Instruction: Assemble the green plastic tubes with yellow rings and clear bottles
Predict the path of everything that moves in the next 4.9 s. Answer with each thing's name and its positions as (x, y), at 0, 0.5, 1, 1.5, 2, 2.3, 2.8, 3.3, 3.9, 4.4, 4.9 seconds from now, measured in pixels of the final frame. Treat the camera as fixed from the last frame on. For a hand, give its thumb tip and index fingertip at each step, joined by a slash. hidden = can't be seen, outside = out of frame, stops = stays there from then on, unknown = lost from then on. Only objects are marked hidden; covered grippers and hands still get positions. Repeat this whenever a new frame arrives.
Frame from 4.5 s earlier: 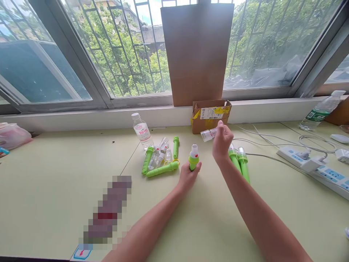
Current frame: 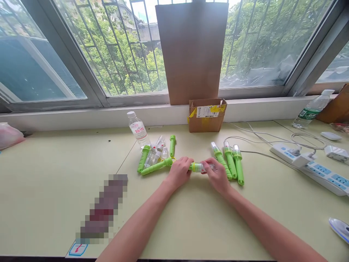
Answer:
green plastic tube: (190, 167) (191, 168) (192, 170) (193, 173) (193, 173) (193, 171) (193, 174) (192, 174) (192, 172) (190, 168) (189, 169)
small clear bottle: (203, 168) (203, 168) (205, 171) (206, 173) (206, 175) (205, 172) (204, 174) (203, 175) (203, 174) (200, 171) (198, 170)
left hand: (188, 168)/(192, 165) (191, 171)/(190, 172) (187, 172)/(189, 171) (187, 174)/(190, 175) (186, 175)/(189, 176) (187, 174)/(189, 174) (186, 175)/(188, 176) (186, 174)/(187, 175) (184, 172)/(186, 173) (182, 169)/(184, 170) (185, 172)/(184, 174)
right hand: (203, 162)/(203, 165) (202, 169)/(197, 165) (200, 174)/(198, 168) (200, 175)/(205, 181) (199, 178)/(204, 178) (199, 176)/(199, 173) (198, 177)/(204, 181) (198, 176)/(201, 176) (197, 176)/(200, 176) (195, 174)/(198, 171) (197, 174)/(195, 167)

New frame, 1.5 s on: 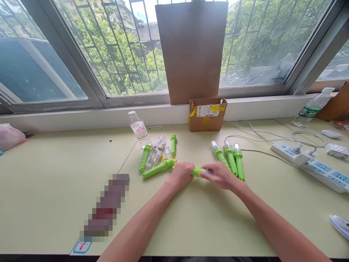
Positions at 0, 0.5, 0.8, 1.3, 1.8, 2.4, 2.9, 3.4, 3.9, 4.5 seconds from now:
small clear bottle: (207, 172) (206, 173) (206, 171) (205, 173) (204, 174) (203, 172) (200, 169) (199, 169) (202, 167) (203, 169)
left hand: (188, 173)/(191, 174) (187, 174)/(190, 175) (188, 173)/(190, 173) (187, 173)/(189, 174) (187, 173)/(188, 174) (185, 171)/(187, 172) (183, 168)/(185, 169) (186, 171)/(185, 173) (186, 169)/(186, 169) (186, 168)/(187, 168)
right hand: (201, 173)/(206, 179) (200, 176)/(205, 177) (200, 174)/(200, 171) (199, 176)/(205, 179) (198, 175)/(202, 175) (198, 174)/(201, 175) (196, 172)/(199, 170) (198, 172)/(196, 166) (199, 170)/(197, 165) (199, 172)/(201, 173)

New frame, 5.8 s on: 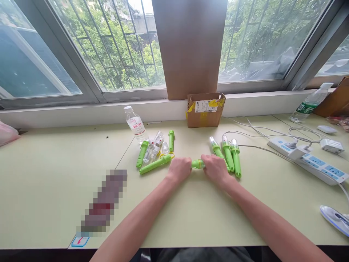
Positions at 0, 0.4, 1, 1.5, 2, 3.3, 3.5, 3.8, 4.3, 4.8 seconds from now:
green plastic tube: (194, 164) (192, 171) (195, 167) (193, 161) (197, 159) (218, 158) stops
small clear bottle: (204, 164) (203, 166) (205, 163) (204, 154) (204, 146) (208, 141) stops
green plastic tube: (155, 164) (155, 164) (155, 164) (155, 164) (155, 164) (155, 164) (155, 164) (155, 164) (155, 164) (166, 164)
left hand: (186, 167)/(187, 167) (193, 180)/(187, 182) (190, 170)/(190, 172) (191, 166)/(187, 165) (194, 161)/(196, 156) (193, 167)/(194, 160) (192, 167)/(194, 159) (192, 168)/(193, 160) (191, 163)/(185, 152) (190, 162)/(183, 152)
right hand: (210, 165)/(206, 166) (204, 157)/(201, 159) (212, 163)/(206, 163) (205, 162)/(196, 152) (197, 164)/(190, 158) (196, 164)/(192, 158) (195, 165)/(191, 157) stops

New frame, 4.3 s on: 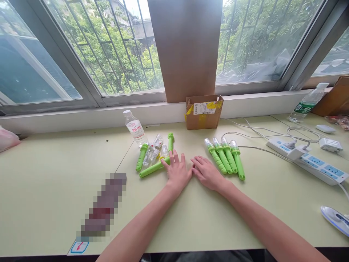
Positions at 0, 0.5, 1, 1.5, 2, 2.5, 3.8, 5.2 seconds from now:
green plastic tube: (155, 167) (165, 167) (176, 165) (173, 163) (174, 166) (174, 166) (184, 167) (184, 166)
yellow ring: (170, 159) (168, 159) (180, 160) (192, 161) (194, 163) (197, 165) (200, 163) (198, 159)
left hand: (191, 166)/(184, 155) (190, 164)/(183, 155) (192, 169)/(197, 160) (189, 169)/(194, 156) (191, 167)/(195, 157) (190, 167)/(192, 157) (196, 168)/(201, 160) (198, 165)/(198, 157)
right hand: (193, 169)/(190, 161) (193, 169)/(190, 162) (197, 169)/(191, 161) (198, 169)/(192, 159) (197, 168)/(194, 166) (197, 167)/(196, 169) (202, 157)/(200, 161) (200, 156)/(200, 160)

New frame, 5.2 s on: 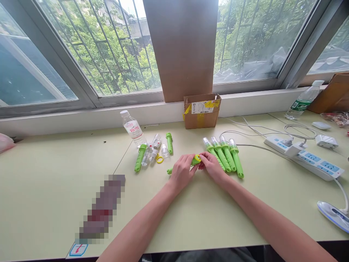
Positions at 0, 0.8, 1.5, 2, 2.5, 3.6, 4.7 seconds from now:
green plastic tube: (184, 165) (184, 165) (184, 166) (185, 165) (185, 176) (189, 163) (185, 173)
left hand: (198, 164)/(197, 156) (196, 164)/(198, 154) (193, 164)/(198, 154) (194, 163)/(198, 153) (199, 160)/(197, 156) (195, 164)/(197, 157) (194, 156)/(195, 156)
right hand: (199, 155)/(199, 159) (199, 157)/(194, 155) (195, 163)/(191, 153) (196, 162)/(192, 152) (195, 161)/(196, 157) (194, 163)/(197, 162) (192, 167)/(197, 162)

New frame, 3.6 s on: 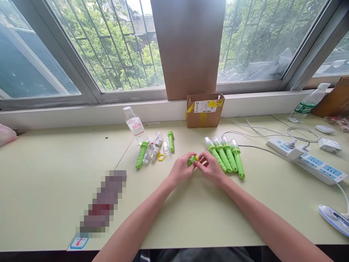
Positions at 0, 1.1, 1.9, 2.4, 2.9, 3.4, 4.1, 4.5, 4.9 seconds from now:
green plastic tube: (190, 162) (186, 171) (184, 175) (184, 176) (194, 157) (193, 157) (192, 159) (195, 157) (193, 159)
yellow ring: (196, 159) (197, 156) (195, 159) (195, 160) (205, 152) (203, 153) (204, 153) (205, 152) (203, 155)
left hand: (196, 163)/(198, 156) (195, 155)/(197, 155) (194, 156)/(194, 160) (194, 155)/(199, 163) (196, 163)/(190, 161) (194, 161)/(190, 161) (193, 159)/(190, 164) (193, 157)/(189, 167) (193, 159)/(190, 163)
right hand: (195, 162)/(199, 162) (193, 166)/(198, 161) (193, 168)/(196, 163) (193, 169)/(198, 164) (199, 157)/(207, 155) (199, 160)/(205, 156) (198, 160)/(205, 158) (199, 159)/(207, 155) (198, 161)/(204, 157)

